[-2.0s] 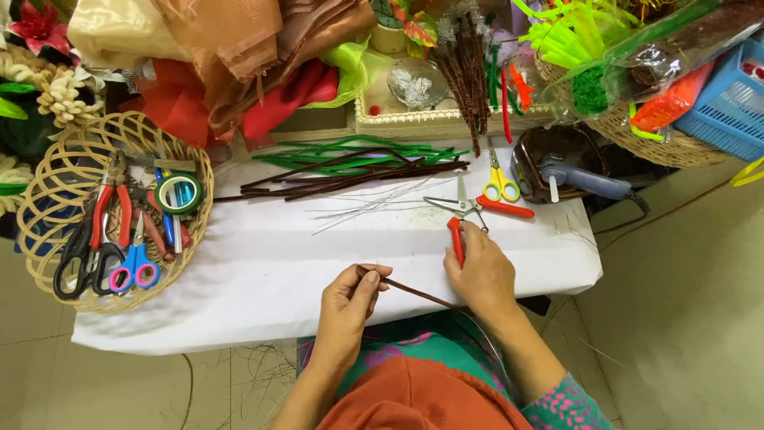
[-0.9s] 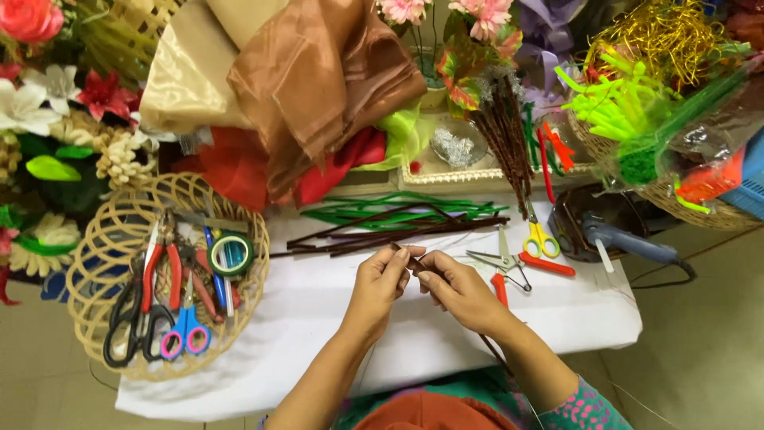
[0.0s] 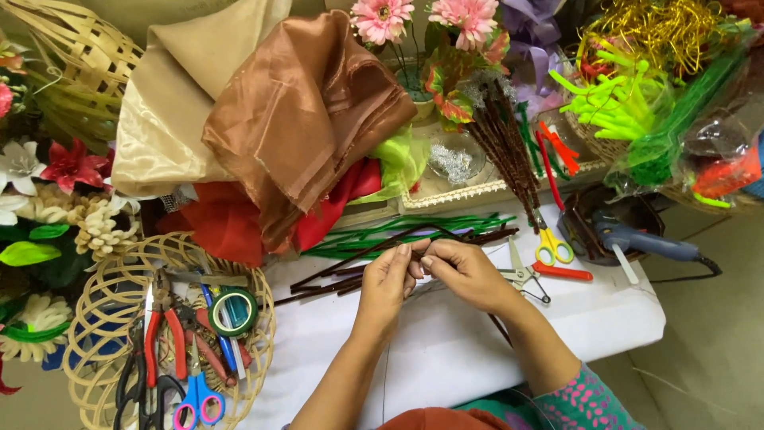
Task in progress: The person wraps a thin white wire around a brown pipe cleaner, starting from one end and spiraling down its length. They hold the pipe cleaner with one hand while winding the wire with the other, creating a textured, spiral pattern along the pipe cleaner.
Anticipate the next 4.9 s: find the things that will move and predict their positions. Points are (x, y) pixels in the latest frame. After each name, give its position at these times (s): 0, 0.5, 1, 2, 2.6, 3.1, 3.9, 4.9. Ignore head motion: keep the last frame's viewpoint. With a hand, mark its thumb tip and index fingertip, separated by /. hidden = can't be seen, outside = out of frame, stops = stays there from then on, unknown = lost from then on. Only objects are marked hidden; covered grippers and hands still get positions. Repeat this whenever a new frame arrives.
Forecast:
brown pipe cleaner: (497, 325) (416, 247) (416, 250) (414, 264) (462, 291) (495, 324) (500, 306) (507, 330)
thin white wire: (386, 376) (376, 364) (378, 362) (372, 376) (546, 423) outside (570, 417) hidden
left hand: (407, 246)/(428, 243) (402, 236)/(420, 235) (405, 239)/(423, 243) (403, 252)/(418, 272) (453, 277)/(470, 297) (490, 301)/(506, 328) (494, 309)/(496, 306) (497, 326)/(502, 331)
right hand: (421, 254)/(426, 271) (424, 250)/(427, 263) (424, 252)/(421, 260) (419, 260)/(406, 246) (466, 289)/(457, 285) (505, 314)/(499, 318) (509, 307)/(505, 306) (513, 338)/(513, 335)

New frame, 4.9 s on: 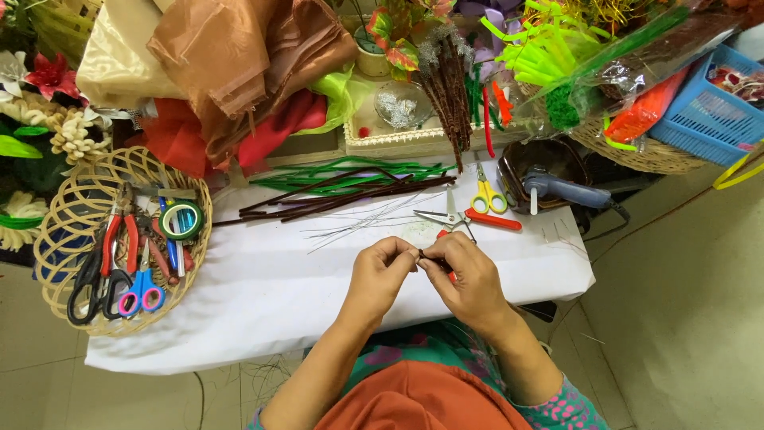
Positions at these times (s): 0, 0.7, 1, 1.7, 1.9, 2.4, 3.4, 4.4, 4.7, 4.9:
brown pipe cleaner: (421, 254) (444, 268) (424, 264) (416, 258) (414, 260) (415, 268) (425, 231) (379, 335) (406, 356) (410, 362)
left hand: (415, 252)/(420, 259) (415, 270)/(425, 268) (416, 269)/(423, 267) (408, 252)/(414, 259) (408, 251)/(413, 260) (408, 259)/(409, 266) (419, 285)/(408, 304) (387, 279)/(391, 287) (380, 276)/(382, 283) (382, 273)/(382, 278)
right hand: (423, 259)/(423, 256) (423, 265)/(428, 267) (427, 262)/(429, 264) (416, 265)/(418, 265) (414, 266)/(417, 269) (421, 270)/(416, 271) (419, 276)/(406, 276) (383, 308)/(370, 301) (398, 310)/(378, 300) (387, 301)/(384, 298)

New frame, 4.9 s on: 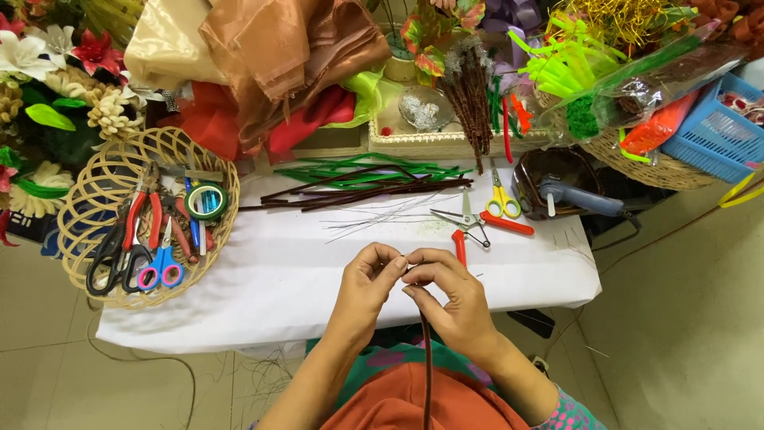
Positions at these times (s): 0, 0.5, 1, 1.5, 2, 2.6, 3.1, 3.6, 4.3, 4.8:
brown pipe cleaner: (427, 346) (444, 304) (414, 174) (545, 232) (455, 293) (486, 324) (419, 183) (419, 233) (440, 253) (382, 317)
thin white wire: hidden hidden (407, 209) (463, 334) (496, 270) (503, 265) (502, 281) (505, 284) (457, 311) (428, 326)
left hand: (404, 260)/(402, 266) (411, 207)/(413, 208) (361, 150)/(366, 151) (397, 230)/(401, 234) (397, 232)/(403, 247) (399, 251)/(398, 262) (401, 285)/(402, 285) (381, 284)/(387, 293) (362, 283)/(363, 286) (327, 287)/(335, 292)
right hand: (408, 286)/(406, 282) (360, 318)/(349, 307) (441, 251)/(425, 238) (413, 241)/(406, 225) (408, 244)/(409, 248) (408, 253)/(408, 258) (406, 273)/(425, 261) (406, 289)/(390, 275) (379, 291)/(373, 287) (429, 262)/(417, 260)

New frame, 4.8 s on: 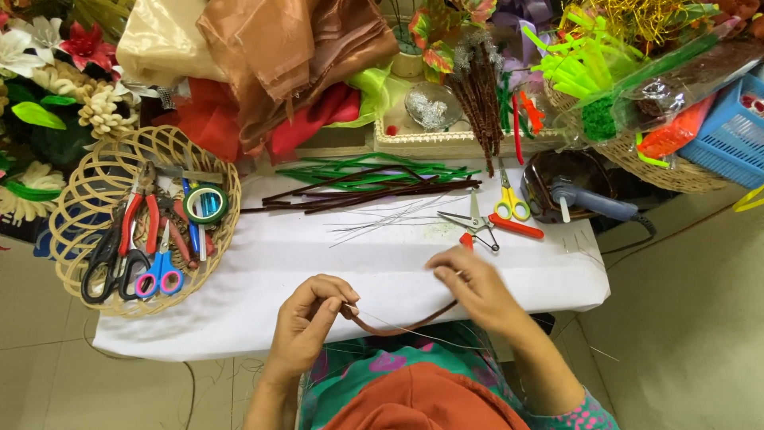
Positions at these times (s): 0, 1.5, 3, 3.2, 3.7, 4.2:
brown pipe cleaner: (394, 331) (372, 398) (382, 383) (388, 380) (394, 384) (399, 384)
thin white wire: (442, 340) (399, 381) (401, 366) (411, 368) (422, 370) (433, 371)
red-handled snips: (481, 225) (481, 225) (481, 225) (481, 225) (475, 219) (464, 217)
left hand: (336, 299)/(345, 304) (333, 323)/(339, 336) (330, 304)/(334, 312) (331, 299)/(336, 309) (341, 303)/(345, 312) (346, 300)/(349, 310)
right hand: (440, 270)/(427, 267) (412, 213)/(408, 214) (401, 238)/(405, 235) (477, 239)/(478, 227) (498, 224)/(506, 217) (483, 228)/(487, 210)

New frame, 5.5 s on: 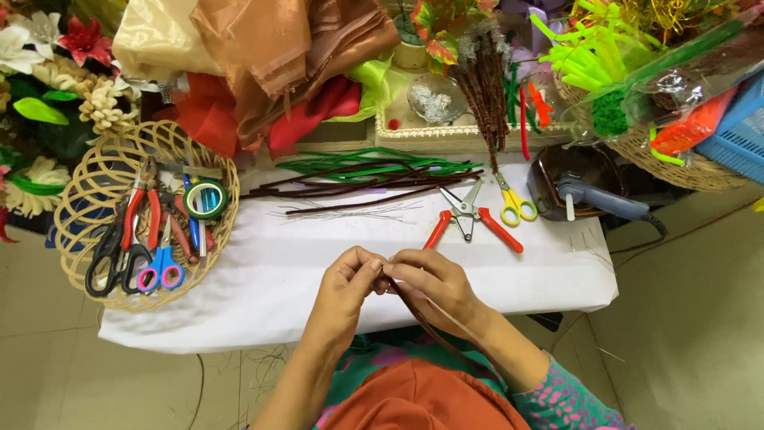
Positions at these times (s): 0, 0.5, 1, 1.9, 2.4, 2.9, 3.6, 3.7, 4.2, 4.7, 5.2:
brown pipe cleaner: (430, 330) (455, 318) (466, 314) (442, 341) (392, 268) (374, 299) (386, 321) (405, 329) (425, 324) (424, 319) (407, 333)
thin white wire: (460, 322) (482, 326) (523, 324) (467, 345) (438, 320) (477, 319) (544, 319) (602, 324) (509, 278) (511, 277) (400, 303)
left hand: (379, 261)/(382, 276) (387, 267)/(392, 274) (385, 272)/(395, 270) (371, 266)/(371, 277) (382, 275)/(380, 290) (359, 271)/(361, 281) (375, 285)/(372, 297) (372, 289)/(370, 301) (368, 293)/(380, 292) (373, 291)/(378, 292) (377, 296)/(378, 302)
right hand: (400, 274)/(389, 265) (396, 275)/(394, 271) (396, 273)/(398, 276) (396, 305)/(403, 292) (396, 258)/(399, 257) (382, 317)/(370, 331) (391, 335)/(391, 319) (409, 308)/(401, 299) (412, 292)/(411, 280) (412, 297)/(410, 285) (413, 320)/(412, 310)

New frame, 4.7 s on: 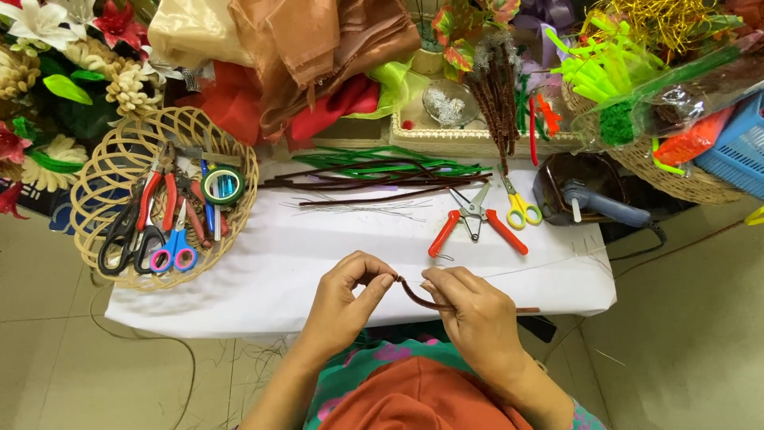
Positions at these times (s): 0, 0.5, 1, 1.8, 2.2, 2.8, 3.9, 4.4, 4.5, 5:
brown pipe cleaner: (439, 307) (418, 323) (413, 320) (468, 280) (467, 283) (486, 282) (427, 294) (384, 315) (371, 319) (410, 283)
thin white wire: (525, 269) (412, 294) (573, 338) (587, 345) (586, 340) (516, 272) (410, 266) (402, 278) (398, 291) (416, 315)
left hand: (390, 278)/(395, 279) (391, 286)/(391, 292) (392, 283)/(391, 291) (395, 279)/(389, 287) (392, 286)/(391, 289) (401, 290)/(399, 289) (388, 263)/(388, 273) (371, 272)/(375, 282) (369, 280)/(371, 287) (365, 300)/(372, 304)
right hand: (428, 286)/(425, 275) (424, 312)/(423, 302) (431, 318)/(412, 282) (414, 283)/(410, 286) (416, 287)/(407, 291) (410, 290)/(411, 291) (411, 287)/(409, 263) (400, 327)/(394, 324) (382, 339)/(383, 335) (441, 271)/(423, 274)

